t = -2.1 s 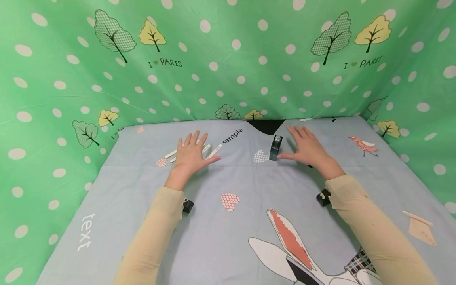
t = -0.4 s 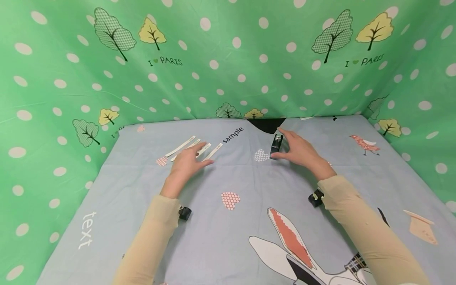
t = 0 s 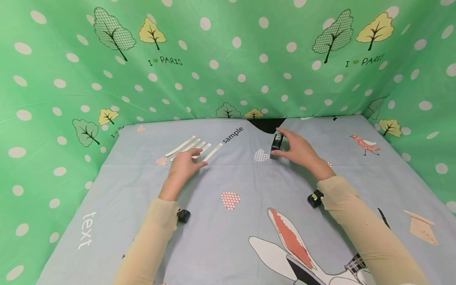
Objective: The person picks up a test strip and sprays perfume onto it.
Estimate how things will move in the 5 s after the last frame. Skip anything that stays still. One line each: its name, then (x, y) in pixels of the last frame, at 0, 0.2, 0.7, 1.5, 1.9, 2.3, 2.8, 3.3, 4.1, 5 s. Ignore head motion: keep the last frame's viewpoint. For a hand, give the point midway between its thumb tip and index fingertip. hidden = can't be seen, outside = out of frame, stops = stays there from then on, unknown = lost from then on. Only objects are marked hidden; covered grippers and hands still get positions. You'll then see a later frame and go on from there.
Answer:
white paper test strip: (212, 154) (212, 154) (212, 154) (210, 154) (210, 153) (209, 153) (211, 152) (216, 149) (221, 134) (231, 137)
left hand: (201, 157) (200, 159) (194, 166) (194, 168) (194, 167) (194, 166) (194, 164) (199, 161) (206, 146) (214, 146)
right hand: (273, 140) (273, 140) (274, 141) (274, 141) (273, 140) (274, 139) (272, 138) (273, 139) (272, 128) (266, 134)

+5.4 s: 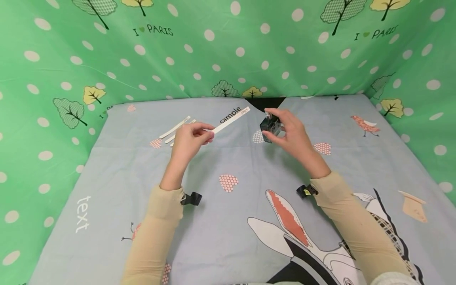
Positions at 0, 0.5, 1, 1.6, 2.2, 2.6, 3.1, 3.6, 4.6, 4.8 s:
white paper test strip: (231, 120) (230, 120) (226, 118) (224, 118) (219, 117) (215, 117) (212, 118) (210, 121) (208, 125) (208, 127)
left hand: (211, 131) (210, 130) (207, 129) (204, 129) (199, 128) (196, 128) (193, 129) (191, 131) (190, 136) (191, 137)

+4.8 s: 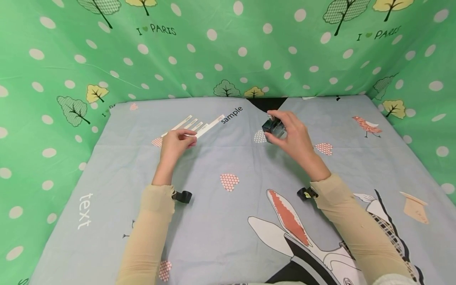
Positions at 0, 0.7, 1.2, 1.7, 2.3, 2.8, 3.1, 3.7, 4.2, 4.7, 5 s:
white paper test strip: (209, 126) (209, 130) (209, 132) (210, 135) stops
left hand: (193, 136) (192, 139) (193, 141) (194, 144) (189, 145) (185, 145) (183, 144) (176, 143) (173, 143) (174, 145) (174, 147)

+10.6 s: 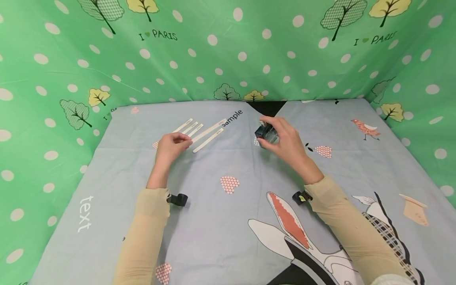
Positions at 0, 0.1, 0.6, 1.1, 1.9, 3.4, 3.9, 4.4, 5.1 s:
white paper test strip: (209, 131) (210, 131) (212, 129) (215, 129) (217, 130) (219, 130) (219, 129) (217, 128) (214, 128)
left hand: (186, 141) (187, 141) (190, 140) (193, 140) (195, 140) (198, 140) (197, 139) (195, 139) (192, 140)

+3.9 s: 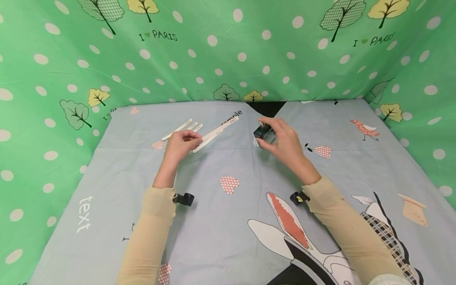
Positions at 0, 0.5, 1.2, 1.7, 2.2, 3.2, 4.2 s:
white paper test strip: (219, 129) (217, 128) (214, 128) (212, 129) (210, 130) (204, 134) (201, 137)
left hand: (197, 139) (195, 139) (192, 140) (190, 141) (188, 141) (184, 144) (182, 147)

